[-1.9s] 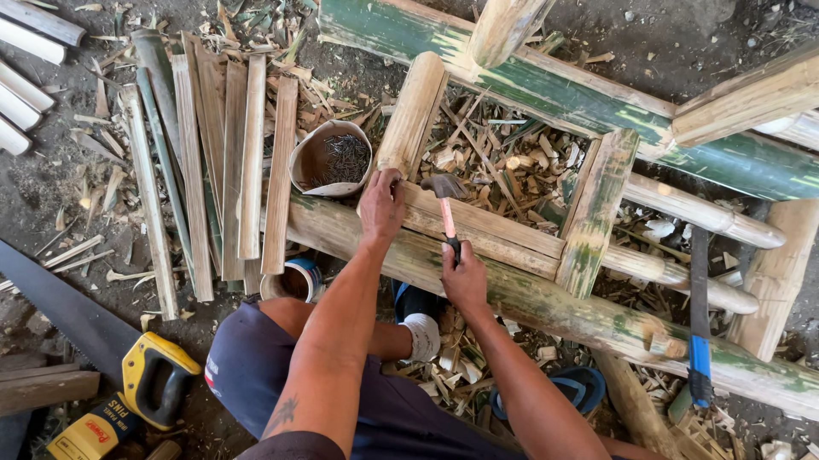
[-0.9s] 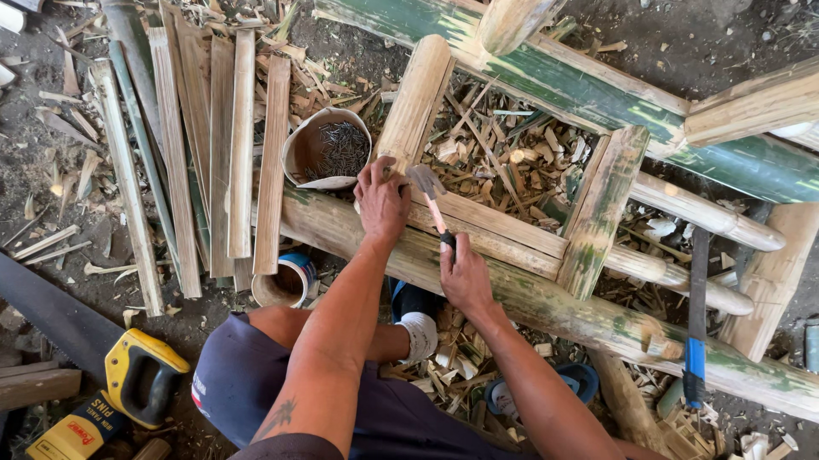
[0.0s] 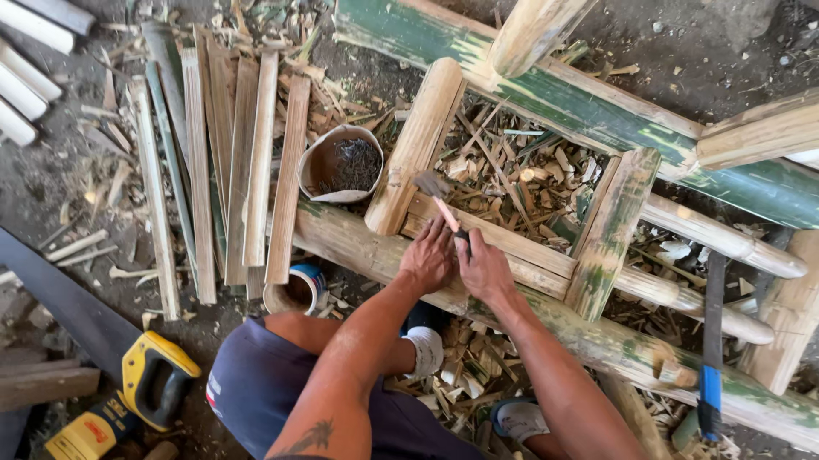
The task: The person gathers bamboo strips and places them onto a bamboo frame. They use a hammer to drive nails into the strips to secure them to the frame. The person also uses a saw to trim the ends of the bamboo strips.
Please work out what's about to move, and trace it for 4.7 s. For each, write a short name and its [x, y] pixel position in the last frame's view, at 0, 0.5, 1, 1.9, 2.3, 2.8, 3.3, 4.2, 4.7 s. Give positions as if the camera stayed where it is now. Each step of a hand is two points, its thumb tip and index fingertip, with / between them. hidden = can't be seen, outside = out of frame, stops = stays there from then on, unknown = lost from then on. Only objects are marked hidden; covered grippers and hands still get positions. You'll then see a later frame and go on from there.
claw hammer: [449, 220] [469, 226] [452, 224] [434, 294] [440, 285] [449, 281] [464, 276] stops
pale bamboo strip with green back: [261, 158] [261, 158] [261, 158] [261, 158] [266, 153] [219, 74] [504, 226] [535, 231] [537, 232]
left hand: [458, 257]/[458, 224] [464, 254]/[457, 220] [456, 255]/[455, 227] [340, 196]/[351, 189] [276, 206]/[252, 185] [281, 131]/[270, 111] [476, 237]/[479, 208] [539, 246]/[556, 218] [581, 266]/[582, 237]
right hand: [460, 246]/[467, 246] [470, 249]/[472, 244] [464, 250]/[476, 254] [368, 257]/[372, 247] [359, 269]/[363, 261] [390, 271]/[390, 261] [550, 260]/[540, 250] [587, 255]/[575, 259] [667, 319]/[658, 317]

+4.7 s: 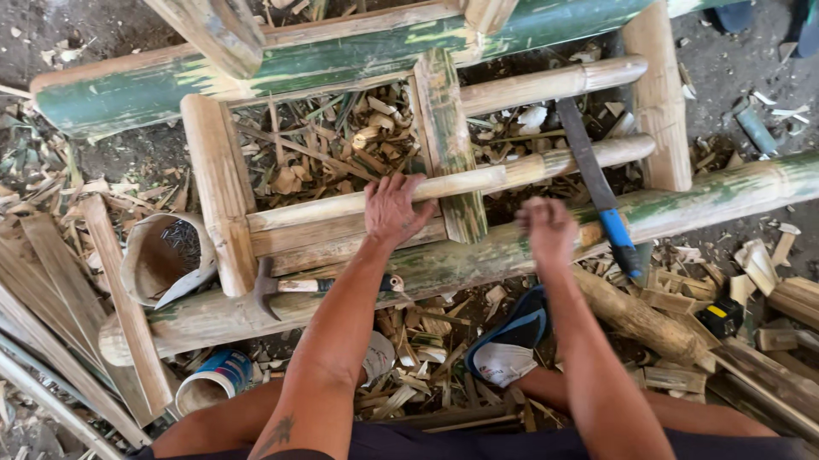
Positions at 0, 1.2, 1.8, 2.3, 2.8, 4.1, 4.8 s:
machete with blue handle: [598, 189] [588, 213] [576, 230] [587, 222] [587, 207] [579, 216] [573, 184]
pale bamboo strip with green back: [377, 199] [492, 227] [508, 244] [507, 254] [538, 284] [515, 284] [437, 226]
left hand: [432, 204]/[420, 176] [560, 237]/[541, 208] [573, 252]/[554, 224] [518, 267]/[496, 248] [548, 288]/[527, 290] [523, 291]/[524, 286] [476, 236]/[462, 208]
right hand: [534, 201]/[528, 203] [589, 277]/[604, 264] [585, 290]/[597, 281] [593, 282]/[606, 282] [599, 270]/[616, 264] [591, 273]/[604, 271] [578, 243]/[604, 229]

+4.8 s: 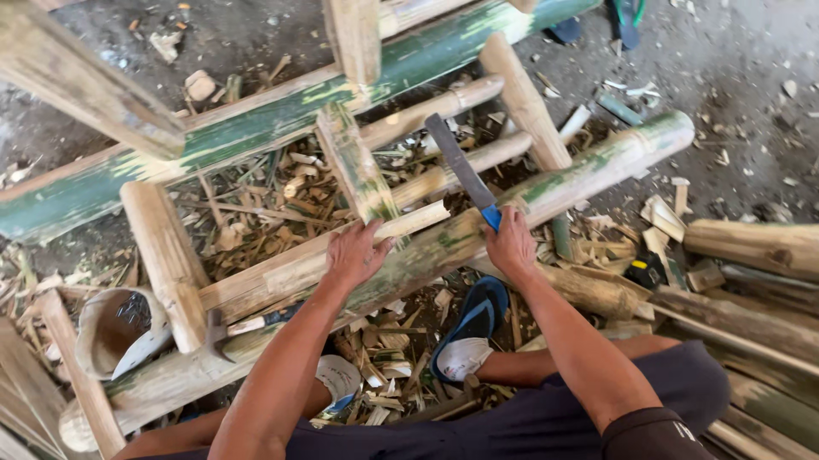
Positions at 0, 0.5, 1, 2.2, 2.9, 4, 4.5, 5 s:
claw hammer: [260, 322] [260, 322] [260, 322] [238, 330] [242, 329] [377, 228] [372, 228] [379, 226]
pale bamboo strip with green back: [358, 240] [276, 243] [272, 243] [255, 251] [255, 251] [275, 246] stops
left hand: [393, 241]/[379, 221] [307, 232]/[299, 224] [296, 232]/[296, 222] [149, 310]/[143, 312] [113, 294]/[114, 300] [348, 212]/[347, 204] [348, 214]/[348, 207] [315, 223]/[311, 223]
right hand: [486, 228]/[504, 211] [412, 221]/[419, 199] [351, 239]/[345, 214] [226, 342]/[239, 321] [226, 340]/[240, 321] [391, 246]/[392, 228] [385, 247]/[388, 236] [385, 243]/[388, 234]

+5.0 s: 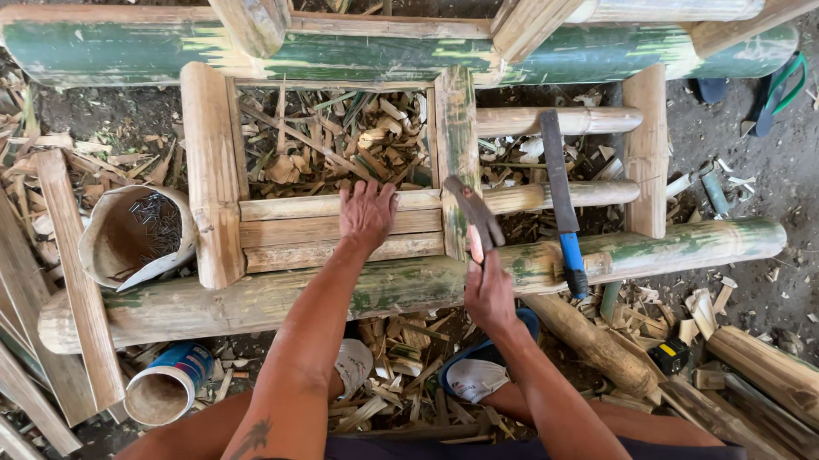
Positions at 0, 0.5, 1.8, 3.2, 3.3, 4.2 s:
claw hammer: [477, 239] [461, 231] [304, 248] [303, 248] [295, 247] [312, 224]
left hand: [395, 198]/[388, 194] [396, 195]/[388, 193] [188, 226]/[191, 224] [237, 216]/[229, 209] [234, 216]/[227, 207] [305, 218]/[301, 194]
right hand: [474, 257]/[477, 247] [464, 251]/[466, 249] [294, 262]/[308, 266] [296, 262]/[309, 264] [293, 263]/[304, 262] [313, 247]/[323, 243]

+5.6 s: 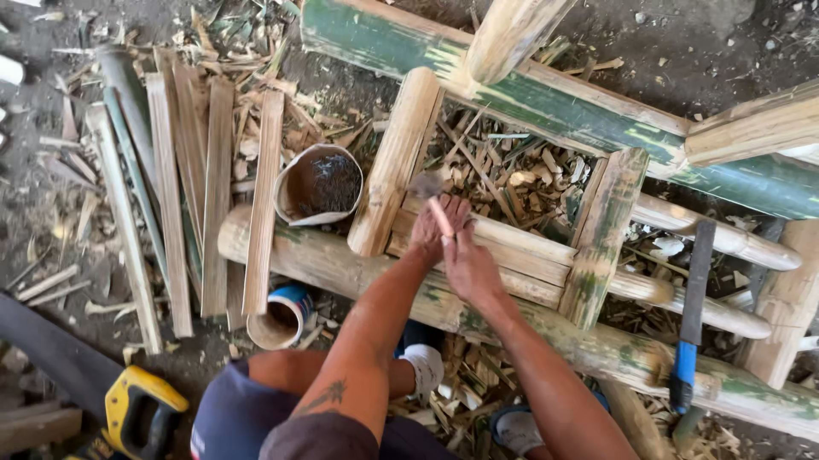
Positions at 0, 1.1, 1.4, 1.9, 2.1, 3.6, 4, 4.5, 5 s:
claw hammer: [444, 226] [435, 295] [434, 300] [436, 283] [451, 289] stops
machete with blue handle: [692, 316] [692, 316] [692, 316] [692, 316] [692, 316] [698, 314] [683, 312] [700, 332] [686, 360]
tan bamboo strip: [264, 202] [261, 196] [232, 176] [369, 135] [504, 236] [530, 221] [528, 222] [532, 226] [607, 345]
left hand: [458, 230]/[468, 196] [278, 220]/[256, 196] [236, 172]/[255, 189] [368, 160]/[373, 133] [489, 248]/[503, 217] [577, 252]/[571, 224] [578, 252]/[570, 223] [585, 259]/[578, 227] [666, 384]/[654, 344]
right hand: [447, 237]/[458, 229] [392, 309]/[397, 299] [376, 308]/[381, 296] [449, 282]/[445, 276] [557, 271]/[544, 266] [675, 365]/[696, 357] [662, 364]/[688, 361] [669, 373]/[668, 375] [663, 422]/[676, 417]

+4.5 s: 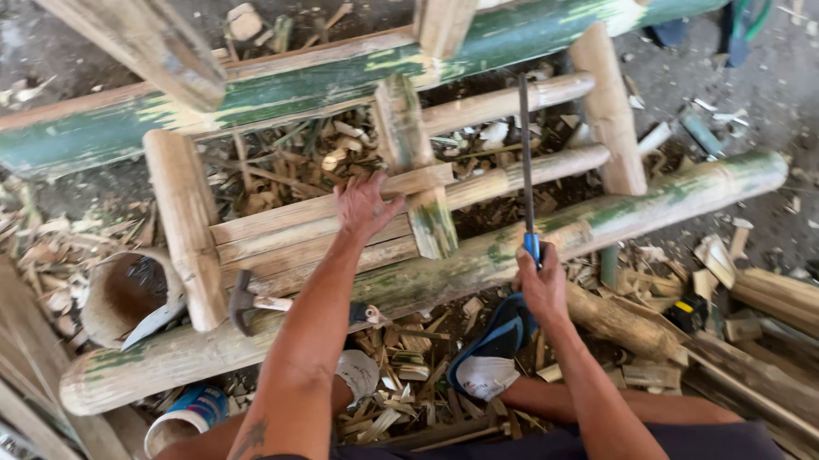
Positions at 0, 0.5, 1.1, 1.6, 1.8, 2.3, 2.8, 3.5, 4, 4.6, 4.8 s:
machete with blue handle: [529, 198] [542, 226] [532, 237] [556, 213] [580, 200] [553, 218] [538, 204] [530, 179] stops
tan bamboo strip: [333, 204] [459, 259] [462, 263] [500, 297] [510, 284] [501, 293] [462, 268] [308, 220] [302, 206] stops
left hand: [405, 199]/[386, 175] [533, 259]/[511, 230] [493, 274]/[470, 243] [517, 299]/[498, 296] [514, 300]/[504, 295] [506, 310]/[507, 297] [490, 276]/[471, 261] [330, 211]/[335, 198] [319, 199]/[323, 194] [318, 202]/[319, 199] [317, 202]/[318, 199]
right hand: [521, 250]/[527, 251] [550, 291]/[560, 279] [542, 289]/[555, 284] [563, 271]/[578, 268] [572, 268]/[590, 257] [562, 276]/[583, 266] [552, 267]/[569, 263] [439, 218]/[448, 189] [374, 226]/[371, 194] stops

